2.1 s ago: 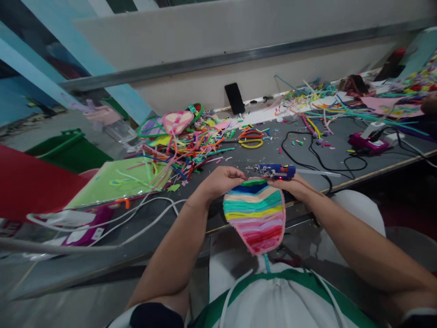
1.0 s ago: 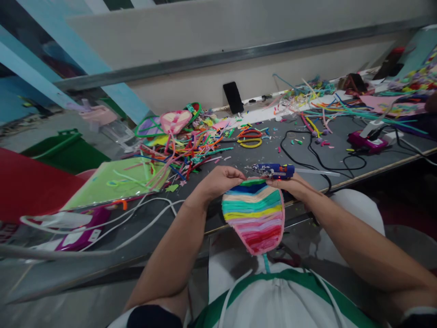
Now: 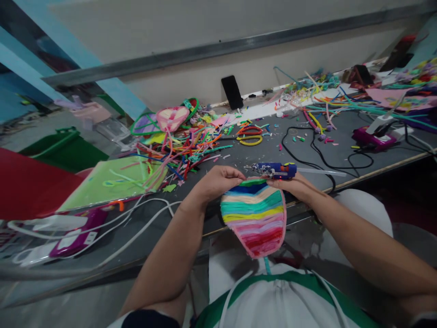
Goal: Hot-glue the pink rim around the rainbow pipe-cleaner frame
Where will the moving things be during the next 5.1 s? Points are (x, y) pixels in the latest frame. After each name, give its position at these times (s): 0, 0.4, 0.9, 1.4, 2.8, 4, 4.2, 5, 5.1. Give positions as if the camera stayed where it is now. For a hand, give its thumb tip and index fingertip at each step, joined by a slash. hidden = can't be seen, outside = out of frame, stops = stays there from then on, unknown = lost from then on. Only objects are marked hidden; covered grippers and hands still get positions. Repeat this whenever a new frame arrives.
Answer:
rainbow pipe-cleaner frame with pink rim: (255, 217) (254, 216) (255, 212) (253, 206) (252, 207) (252, 207) (252, 207) (256, 213) (258, 214)
blue hot glue gun: (277, 170) (277, 170) (274, 152) (258, 156) (254, 158) (253, 158) (253, 158) (258, 160) (261, 160)
right hand: (268, 183)/(262, 177) (268, 182)/(262, 175) (265, 167)/(265, 166) (256, 174)/(253, 172) (256, 177)/(252, 175) (254, 178)/(251, 174) (254, 178)/(252, 174) (258, 178)/(255, 173) (259, 178)/(256, 173)

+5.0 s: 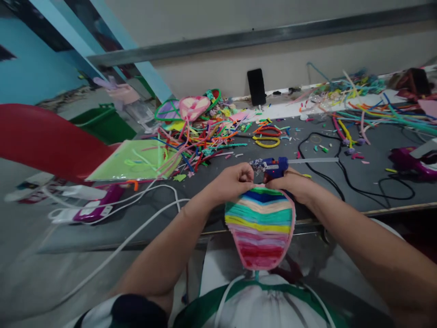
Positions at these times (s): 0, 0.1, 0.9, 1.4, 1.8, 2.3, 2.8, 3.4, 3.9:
rainbow pipe-cleaner frame with pink rim: (260, 226) (261, 227) (267, 223) (270, 225) (269, 227) (267, 228) (268, 226) (262, 218) (259, 215)
blue hot glue gun: (272, 168) (275, 169) (297, 166) (291, 164) (291, 166) (288, 168) (295, 170) stops
left hand: (254, 187)/(251, 182) (256, 187)/(253, 181) (271, 182)/(271, 177) (273, 183)/(275, 181) (272, 184)/(274, 182) (271, 183)/(273, 182) (232, 178)/(232, 164) (262, 178)/(273, 166) (266, 177)/(268, 176)
right hand: (268, 188)/(266, 182) (269, 188)/(267, 182) (285, 186)/(282, 181) (285, 187)/(281, 181) (283, 189)/(281, 183) (280, 190)/(278, 183) (283, 192)/(284, 184) (280, 187)/(284, 181) (279, 185)/(282, 182)

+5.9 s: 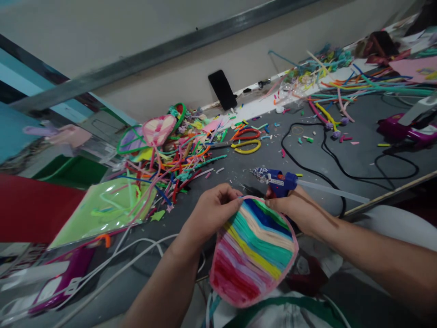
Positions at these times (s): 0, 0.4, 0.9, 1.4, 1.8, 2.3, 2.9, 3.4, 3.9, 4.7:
rainbow pipe-cleaner frame with pink rim: (253, 250) (252, 250) (253, 252) (253, 252) (253, 252) (254, 254) (252, 251) (248, 250) (246, 254) (245, 255)
blue hot glue gun: (279, 180) (278, 181) (279, 181) (278, 181) (277, 180) (278, 184) (277, 182) (296, 173) (289, 225) (283, 227)
left hand: (244, 201)/(237, 204) (244, 200)/(238, 202) (242, 201)/(237, 204) (245, 201)/(240, 195) (245, 202)/(245, 201) (246, 205)/(244, 203) (240, 204)/(241, 203) stops
right hand: (264, 203)/(268, 197) (264, 203)/(268, 197) (265, 204)/(267, 198) (263, 204)/(267, 198) (263, 205)/(268, 199) (263, 208)/(267, 200) (264, 202)/(269, 200) (276, 192)/(281, 187) (288, 224)/(286, 219) (285, 222)/(289, 221)

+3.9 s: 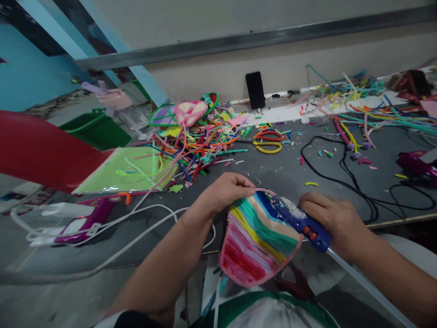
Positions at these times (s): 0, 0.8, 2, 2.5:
right hand: (302, 222)/(301, 218) (298, 220)/(302, 220) (303, 214)/(306, 219) (309, 217)/(311, 221)

